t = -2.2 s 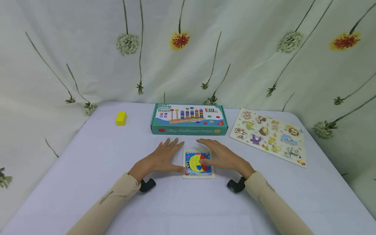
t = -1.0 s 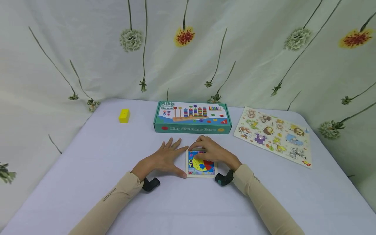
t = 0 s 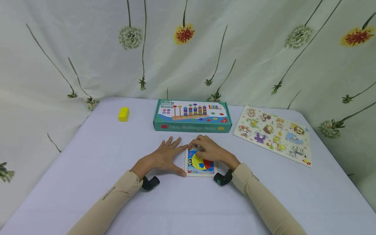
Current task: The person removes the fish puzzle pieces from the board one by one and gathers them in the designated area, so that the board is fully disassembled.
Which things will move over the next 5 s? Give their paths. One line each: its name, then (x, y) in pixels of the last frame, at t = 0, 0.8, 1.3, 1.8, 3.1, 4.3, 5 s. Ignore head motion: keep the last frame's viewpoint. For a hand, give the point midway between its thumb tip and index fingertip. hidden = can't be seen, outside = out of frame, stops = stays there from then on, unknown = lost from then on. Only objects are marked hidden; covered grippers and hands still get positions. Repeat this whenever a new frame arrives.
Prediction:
blue corner puzzle piece: (192, 153) (192, 153) (192, 153) (193, 154) (193, 152) (199, 145) (223, 150)
right hand: (185, 152) (185, 153) (185, 153) (186, 153) (185, 150) (194, 141) (217, 146)

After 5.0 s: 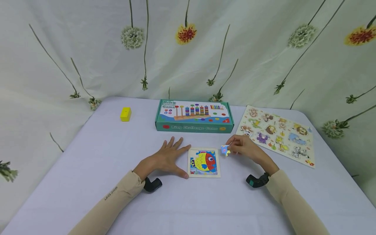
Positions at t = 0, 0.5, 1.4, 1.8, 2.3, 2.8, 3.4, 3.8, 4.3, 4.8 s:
right hand: (219, 146) (226, 150) (224, 151) (224, 151) (218, 147) (197, 150) (191, 152) stops

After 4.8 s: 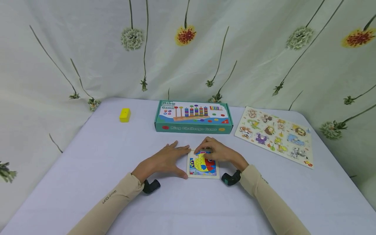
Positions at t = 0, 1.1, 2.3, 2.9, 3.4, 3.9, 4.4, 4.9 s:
yellow puzzle piece with red fin: (201, 154) (202, 154) (202, 151) (217, 146) (236, 150) (244, 155) stops
right hand: (192, 155) (193, 154) (195, 149) (212, 144) (231, 149) (239, 153) stops

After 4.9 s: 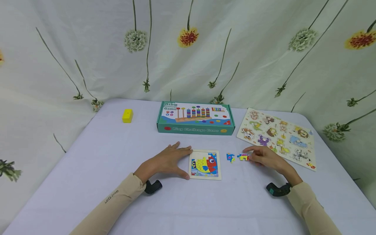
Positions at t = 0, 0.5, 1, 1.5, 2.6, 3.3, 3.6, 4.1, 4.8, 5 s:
right hand: (239, 155) (239, 154) (228, 146) (208, 152) (203, 159) stops

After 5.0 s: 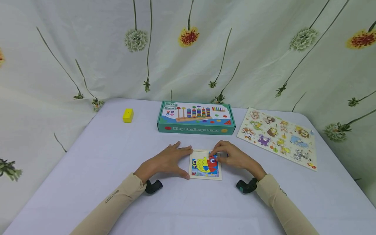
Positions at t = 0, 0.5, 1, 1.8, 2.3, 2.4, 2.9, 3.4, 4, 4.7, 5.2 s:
red and blue fish-eye puzzle piece: (213, 157) (213, 157) (213, 157) (212, 156) (213, 154) (214, 154) (223, 150) (238, 150) (255, 155) (259, 157) (258, 158)
right hand: (206, 158) (205, 155) (205, 156) (206, 154) (206, 153) (207, 152) (216, 149) (229, 149) (248, 153) (251, 157) (250, 157)

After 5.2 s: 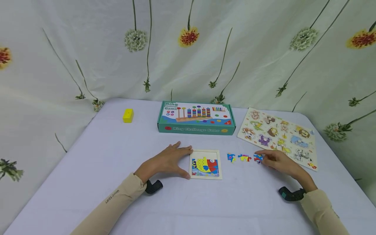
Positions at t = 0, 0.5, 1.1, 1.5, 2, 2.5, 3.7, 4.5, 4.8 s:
right hand: (250, 157) (250, 157) (250, 153) (231, 147) (201, 153) (195, 159) (194, 161) stops

